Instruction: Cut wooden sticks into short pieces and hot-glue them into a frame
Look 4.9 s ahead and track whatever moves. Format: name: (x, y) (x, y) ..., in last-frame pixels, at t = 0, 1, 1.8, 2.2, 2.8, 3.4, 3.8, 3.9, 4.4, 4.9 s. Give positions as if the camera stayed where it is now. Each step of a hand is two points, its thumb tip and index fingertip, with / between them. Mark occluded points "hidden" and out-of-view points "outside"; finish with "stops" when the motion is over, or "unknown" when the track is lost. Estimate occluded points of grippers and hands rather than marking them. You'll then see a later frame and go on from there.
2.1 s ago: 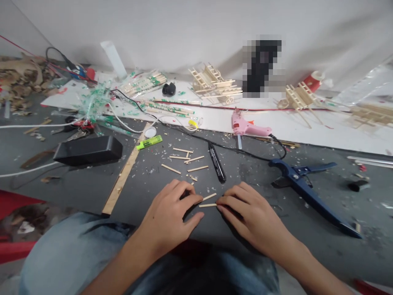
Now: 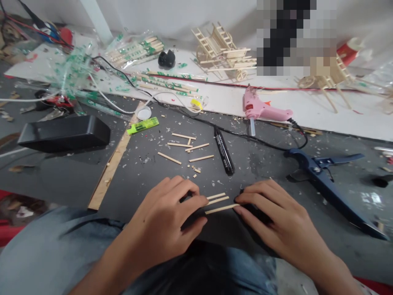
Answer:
black marker pen: (224, 151) (224, 151) (224, 151) (224, 151) (224, 151) (224, 151) (224, 151) (224, 151) (224, 151) (232, 143)
long wooden stick: (230, 207) (219, 206) (219, 206) (219, 206) (218, 205) (217, 204) (216, 204) (217, 204) (224, 203) (237, 201)
left hand: (202, 213)/(206, 206) (145, 195)/(147, 195) (192, 207)/(193, 212) (130, 185)/(130, 187) (197, 208)/(201, 207) (201, 206)/(202, 206) (195, 203)/(199, 204) (200, 203)/(203, 204) (212, 198)/(214, 206) (211, 198)/(213, 208)
right hand: (240, 207)/(236, 206) (228, 205)/(221, 205) (229, 205)/(221, 205) (229, 206)/(221, 206) (230, 204)/(222, 204) (226, 202)/(222, 204) (225, 202)/(222, 204) (225, 201)/(222, 204) (229, 202)/(227, 205) (239, 155)/(223, 145)

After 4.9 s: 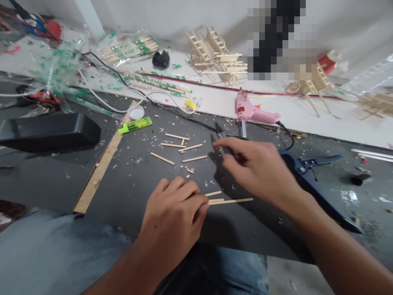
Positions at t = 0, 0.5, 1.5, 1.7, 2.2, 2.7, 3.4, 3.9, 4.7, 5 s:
black marker pen: (225, 144) (240, 165) (283, 222) (282, 221) (281, 222) (260, 182) (258, 167) stops
blue ratchet cutter: (310, 176) (310, 176) (310, 176) (310, 176) (310, 176) (310, 176) (319, 174) (312, 166) hidden hidden
long wooden stick: (229, 201) (229, 200) (228, 198) (228, 199) (228, 198) (228, 200) (227, 199) (236, 206) hidden hidden
short wooden stick: (215, 200) (216, 199) (217, 198) (216, 198) (217, 198) (214, 198) (215, 197) (208, 198) (200, 198) (200, 198)
left hand: (204, 198)/(206, 208) (206, 197)/(206, 207) (202, 199)/(209, 202) (202, 198)/(210, 202) (203, 199)/(209, 204) (196, 201)/(203, 203) (205, 199)/(201, 203) (206, 204)/(203, 210) unknown

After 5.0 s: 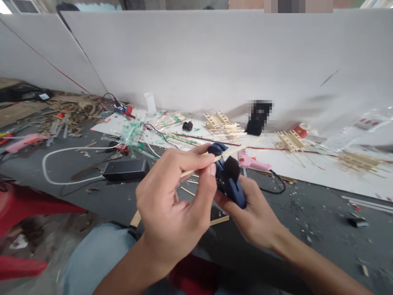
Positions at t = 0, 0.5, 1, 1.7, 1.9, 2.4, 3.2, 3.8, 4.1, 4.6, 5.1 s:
blue ratchet cutter: (230, 179) (225, 187) (223, 188) (222, 181) (215, 187) (211, 189) (296, 202) (299, 212) stops
long wooden stick: (218, 157) (214, 167) (214, 166) (209, 163) (203, 163) (209, 174) (216, 187) (213, 198) (214, 202) (226, 195) (224, 198)
left hand: (210, 168)/(222, 161) (201, 178)/(216, 176) (200, 181)/(207, 178) (198, 176)/(197, 167) (199, 167)/(208, 163) (200, 168)/(203, 182) (221, 190)/(219, 201) (211, 189)/(220, 194) (208, 190)/(222, 192) (225, 199)/(227, 201) (223, 202)/(222, 207)
right hand: (214, 192)/(225, 200) (214, 202)/(228, 214) (211, 203)/(226, 213) (217, 194)/(227, 201) (221, 194)/(223, 193) (215, 194)/(219, 194) (283, 196)/(279, 181) (216, 203)/(212, 206) (216, 209)/(212, 209) (225, 195)/(225, 199) (221, 202)/(224, 205)

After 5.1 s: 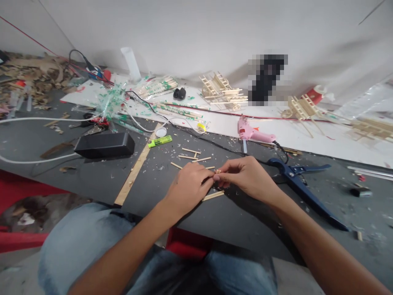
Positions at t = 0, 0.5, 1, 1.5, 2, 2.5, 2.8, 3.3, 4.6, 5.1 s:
blue ratchet cutter: (301, 185) (301, 185) (301, 185) (301, 185) (301, 185) (301, 185) (301, 185) (308, 182) (261, 199) (251, 185)
long wooden stick: (217, 173) (218, 175) (220, 176) (234, 176) (234, 178) (231, 177) (221, 168) (214, 163) (221, 183) (216, 170)
left hand: (215, 177)/(214, 183) (218, 180)/(214, 184) (220, 180)/(214, 185) (232, 186)/(232, 199) (241, 193)/(248, 201) (232, 186)/(238, 198) (221, 176)/(227, 183) (209, 173)/(218, 174) (201, 186)/(223, 177) (209, 177)/(220, 172)
right hand: (212, 178)/(216, 181) (217, 177)/(218, 181) (218, 179)/(218, 182) (227, 183)/(231, 185) (228, 185)/(236, 188) (242, 183)/(237, 165) (301, 182)/(302, 162) (303, 185)/(303, 176) (259, 203)/(258, 197) (253, 195)/(263, 202)

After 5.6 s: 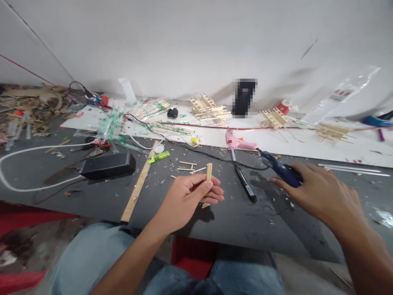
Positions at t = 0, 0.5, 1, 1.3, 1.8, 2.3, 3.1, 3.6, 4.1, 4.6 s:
blue ratchet cutter: (286, 173) (289, 186) (286, 190) stops
long wooden stick: (209, 172) (189, 158) (215, 198) (218, 205) stops
short wooden stick: (202, 178) (202, 178) (202, 178) (202, 178) (202, 178) (202, 178) (201, 188) (206, 196) (206, 196) hidden
short wooden stick: (199, 170) (199, 170) (199, 170) (199, 170) (199, 170) (199, 170) (199, 170) (199, 170) (210, 196) hidden
short wooden stick: (185, 170) (185, 170) (185, 170) (185, 170) (185, 170) (185, 170) (185, 170) (189, 170) (190, 169) (208, 195)
left hand: (215, 180)/(219, 187) (200, 166)/(203, 166) (219, 201)/(215, 216) (200, 191)/(205, 195) (211, 211)/(209, 203) (181, 180)/(183, 180) (199, 187)/(199, 190) (185, 171)/(188, 172) (182, 169)/(182, 173) (202, 189)/(200, 192)
right hand: (273, 174)/(285, 171) (272, 186)/(271, 166) (221, 194)/(222, 199) (225, 198)/(227, 204) (222, 200)/(224, 206) (218, 183)/(215, 184) (218, 195)/(217, 199) (215, 175)/(212, 176) (217, 190)/(219, 194) (203, 158)/(203, 161)

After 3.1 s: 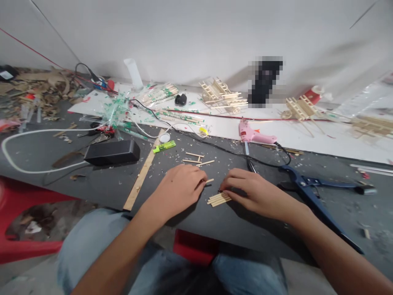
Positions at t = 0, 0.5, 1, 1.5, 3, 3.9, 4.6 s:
short wooden stick: (208, 182) (212, 191) (212, 191) hidden hidden hidden hidden
short wooden stick: (206, 163) (206, 163) (216, 192) hidden hidden hidden hidden
short wooden stick: (192, 161) (195, 161) (196, 161) (214, 190) hidden hidden hidden
short wooden stick: (195, 155) (195, 155) (195, 155) (195, 155) (208, 181) hidden hidden
wrapped pair of chopsticks: (182, 120) (182, 120) (182, 120) (182, 120) (182, 120) (181, 117) (167, 137)
left hand: (205, 181)/(205, 184) (191, 162)/(194, 164) (187, 160)/(187, 164) (209, 184)/(205, 186) (178, 161)/(179, 166) (196, 167)/(198, 167) (161, 119)/(175, 126)
right hand: (226, 191)/(224, 195) (224, 169)/(220, 169) (225, 186)/(226, 190) (212, 149)/(211, 152) (214, 185)/(215, 185) (196, 124)/(198, 121) (195, 165)/(198, 175)

